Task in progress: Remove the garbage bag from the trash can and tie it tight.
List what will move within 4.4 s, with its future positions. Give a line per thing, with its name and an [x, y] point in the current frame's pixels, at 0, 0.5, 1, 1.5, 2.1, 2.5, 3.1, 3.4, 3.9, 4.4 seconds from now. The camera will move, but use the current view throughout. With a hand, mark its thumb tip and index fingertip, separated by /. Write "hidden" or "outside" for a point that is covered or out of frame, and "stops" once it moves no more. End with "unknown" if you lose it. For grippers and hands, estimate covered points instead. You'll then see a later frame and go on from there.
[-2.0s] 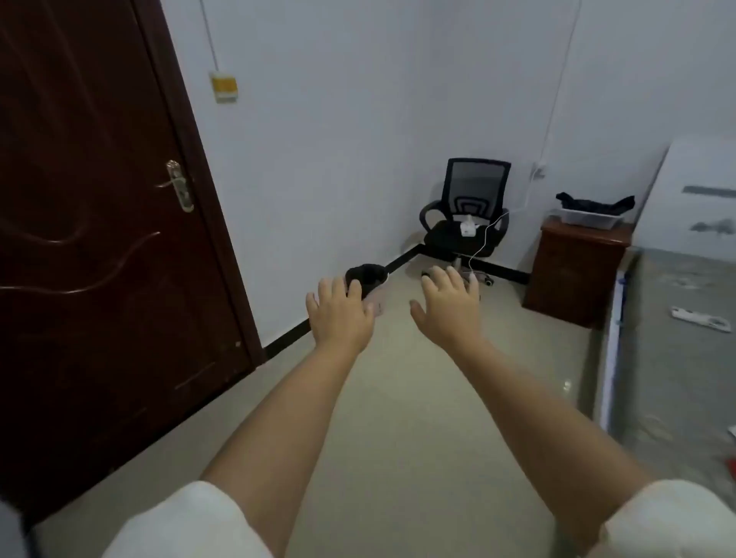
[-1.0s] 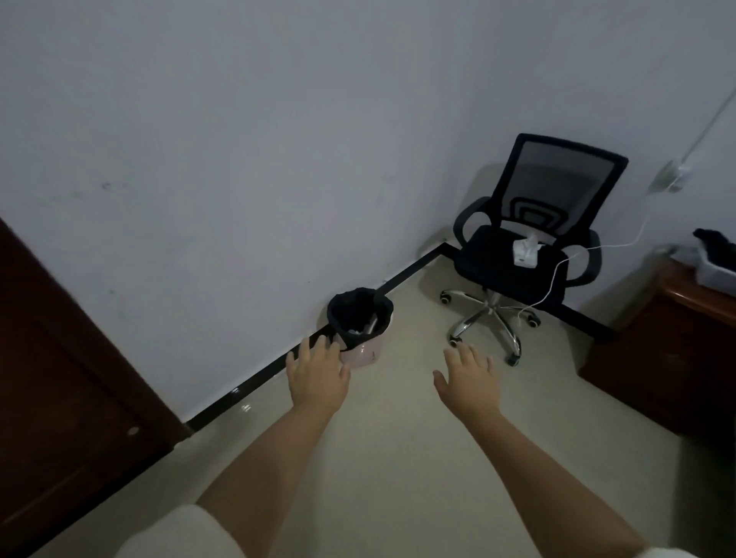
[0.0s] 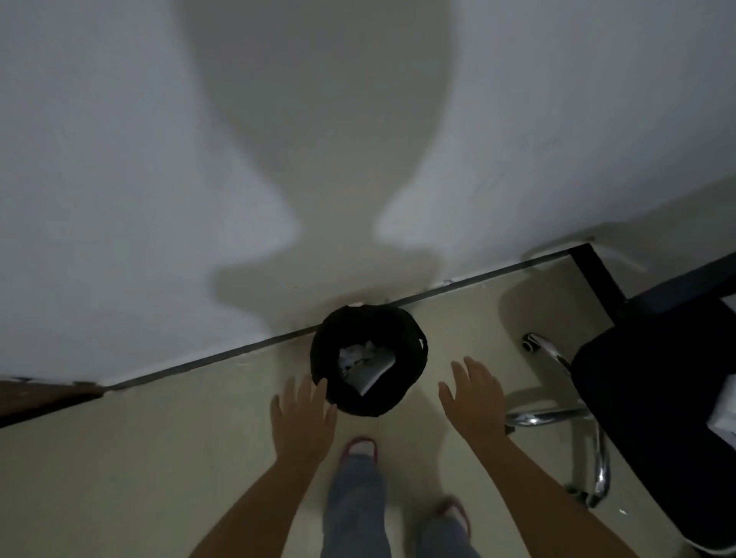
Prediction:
filled black garbage bag: [369, 359] [369, 359] [365, 353] [356, 370] [356, 363] [360, 364] [368, 381] [369, 374] [365, 366] [365, 368]
left hand: [328, 388]/[327, 412] [362, 390]/[352, 399] [364, 383]/[350, 366] [329, 402]/[316, 386] [313, 392]/[312, 386] [300, 375]/[310, 386] [329, 349]/[339, 358] [369, 383]/[349, 355] [329, 348]/[338, 364] [333, 348]/[347, 356]
right hand: [441, 374]/[449, 403] [427, 365]/[436, 360] [425, 350]/[420, 346] [374, 371]/[372, 354] [364, 379]/[369, 381] [374, 341]/[378, 344] [393, 319]/[394, 335] [384, 354]/[389, 320] [382, 326]/[382, 342] [377, 340]/[379, 356]

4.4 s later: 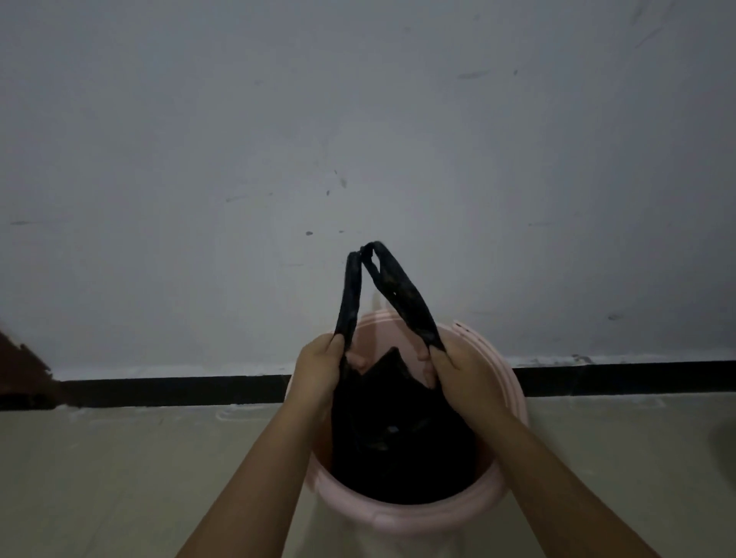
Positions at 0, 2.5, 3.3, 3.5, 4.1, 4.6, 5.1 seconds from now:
filled black garbage bag: [400, 435] [405, 445] [403, 449] [398, 442] [388, 457] [395, 452] [397, 455]
left hand: [338, 335]/[359, 349] [381, 393]/[385, 389] [343, 395]/[313, 415] [321, 398]/[294, 401] [317, 404]/[300, 406] [345, 386]/[337, 415] [342, 428]/[327, 425]
right hand: [429, 346]/[425, 363] [441, 375]/[424, 355] [473, 349]/[485, 355] [477, 350]/[497, 352] [445, 383]/[446, 391] [432, 363]/[451, 387] [475, 374]/[485, 391]

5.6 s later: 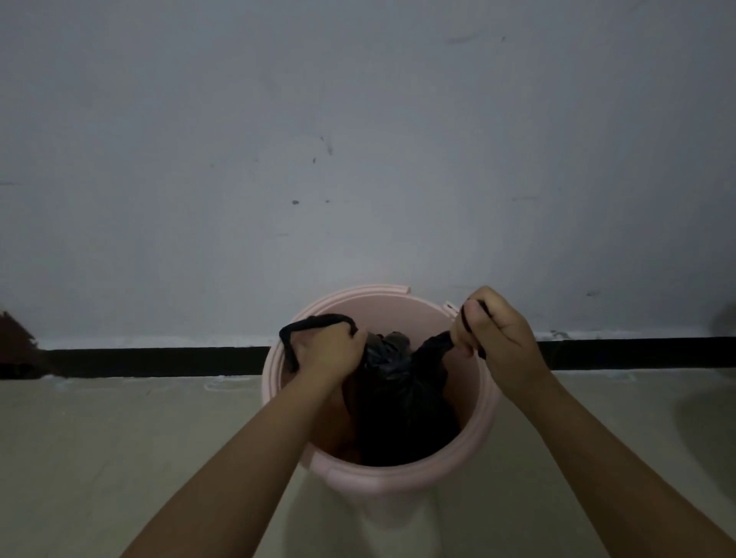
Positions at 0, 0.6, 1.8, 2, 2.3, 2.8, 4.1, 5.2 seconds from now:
filled black garbage bag: [398, 405] [389, 424] [377, 417] [378, 418] [386, 429] [372, 422] [374, 415] [386, 430]
left hand: [360, 324]/[355, 344] [424, 382]/[409, 398] [381, 352]/[378, 375] [387, 354]/[389, 369] [384, 355]/[379, 406] [363, 364]/[366, 362] [340, 354]/[357, 336] [377, 382]/[369, 382]
right hand: [462, 302]/[468, 329] [461, 290]/[461, 309] [402, 338]/[389, 313] [396, 349]/[403, 352] [416, 351]/[415, 363] [379, 386]/[389, 407] [377, 357]/[369, 357] [383, 368]/[358, 352]

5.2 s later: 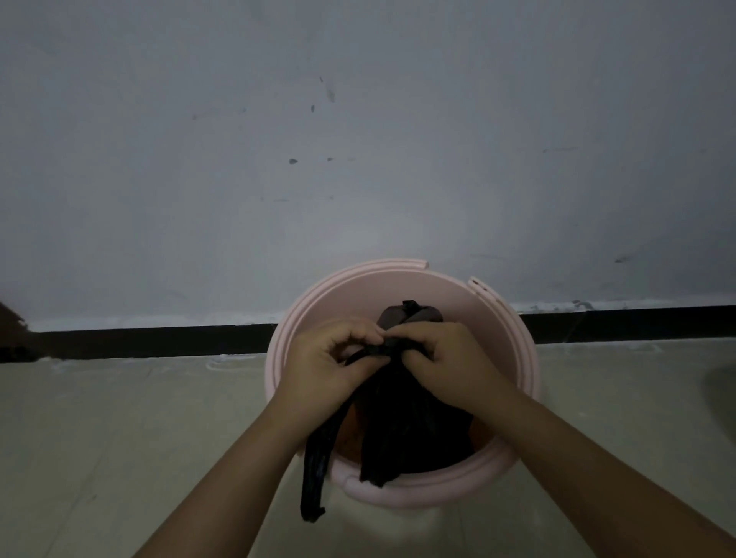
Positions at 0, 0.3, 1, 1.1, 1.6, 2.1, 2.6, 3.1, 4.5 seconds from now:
filled black garbage bag: [408, 416] [411, 416] [413, 423] [414, 423] [403, 428] [378, 417] [344, 428] [381, 443] hidden
left hand: [396, 363]/[387, 363] [393, 363]/[394, 336] [392, 374]/[396, 363] [392, 373]/[400, 369] [369, 362]/[381, 350] [316, 356]/[321, 363] [325, 365]/[335, 371] [268, 378]/[256, 404] unknown
right hand: [402, 347]/[371, 329] [400, 351]/[384, 359] [410, 386]/[379, 371] [403, 380]/[375, 367] [411, 360]/[411, 367] [435, 335]/[438, 346] [378, 372]/[377, 353] [382, 369]/[397, 360] unknown

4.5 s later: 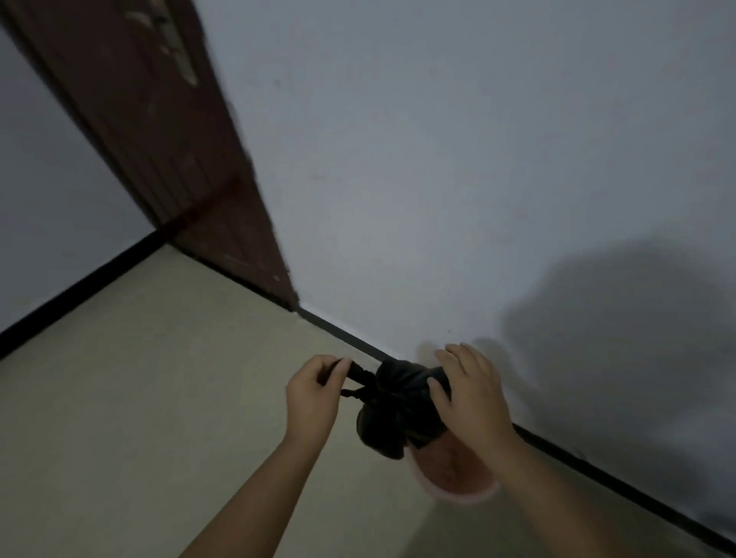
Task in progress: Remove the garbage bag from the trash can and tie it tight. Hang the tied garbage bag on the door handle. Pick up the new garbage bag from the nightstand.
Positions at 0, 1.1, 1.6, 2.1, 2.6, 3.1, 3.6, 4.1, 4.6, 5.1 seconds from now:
filled black garbage bag: [400, 406] outside outside outside outside outside hidden hidden hidden hidden
left hand: [346, 361]/[355, 375] outside outside outside outside outside outside outside unknown
right hand: [433, 379]/[436, 369] outside outside outside outside outside outside unknown

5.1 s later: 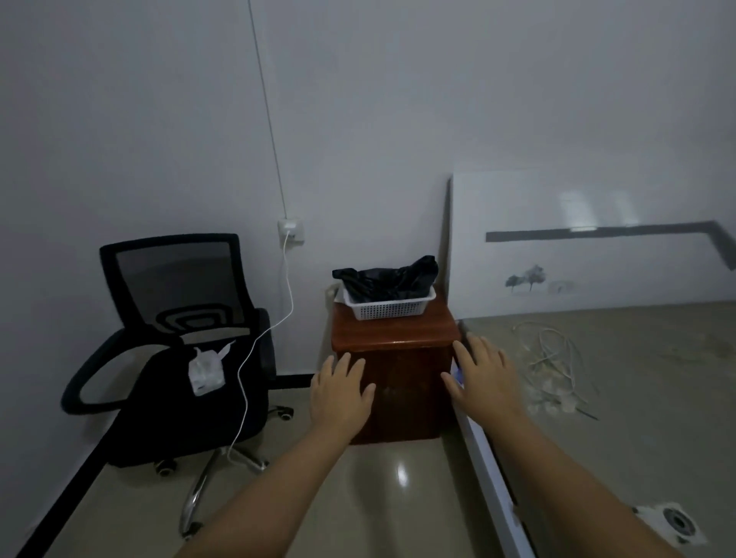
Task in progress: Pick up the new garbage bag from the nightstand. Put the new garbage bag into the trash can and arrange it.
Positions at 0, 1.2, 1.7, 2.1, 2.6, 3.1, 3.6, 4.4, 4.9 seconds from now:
empty black garbage bag: [386, 282] [391, 290] [389, 266] [313, 240] [179, 411] outside outside outside outside
left hand: [372, 380]/[360, 353] [339, 274]/[337, 290] [331, 262]/[328, 284] [255, 281]/[250, 313] [35, 531]/outside outside outside outside outside
right hand: [446, 395]/[458, 359] [373, 284]/[377, 280] [355, 249]/[353, 255] [261, 233]/[266, 253] [95, 408]/[93, 404] outside outside outside outside

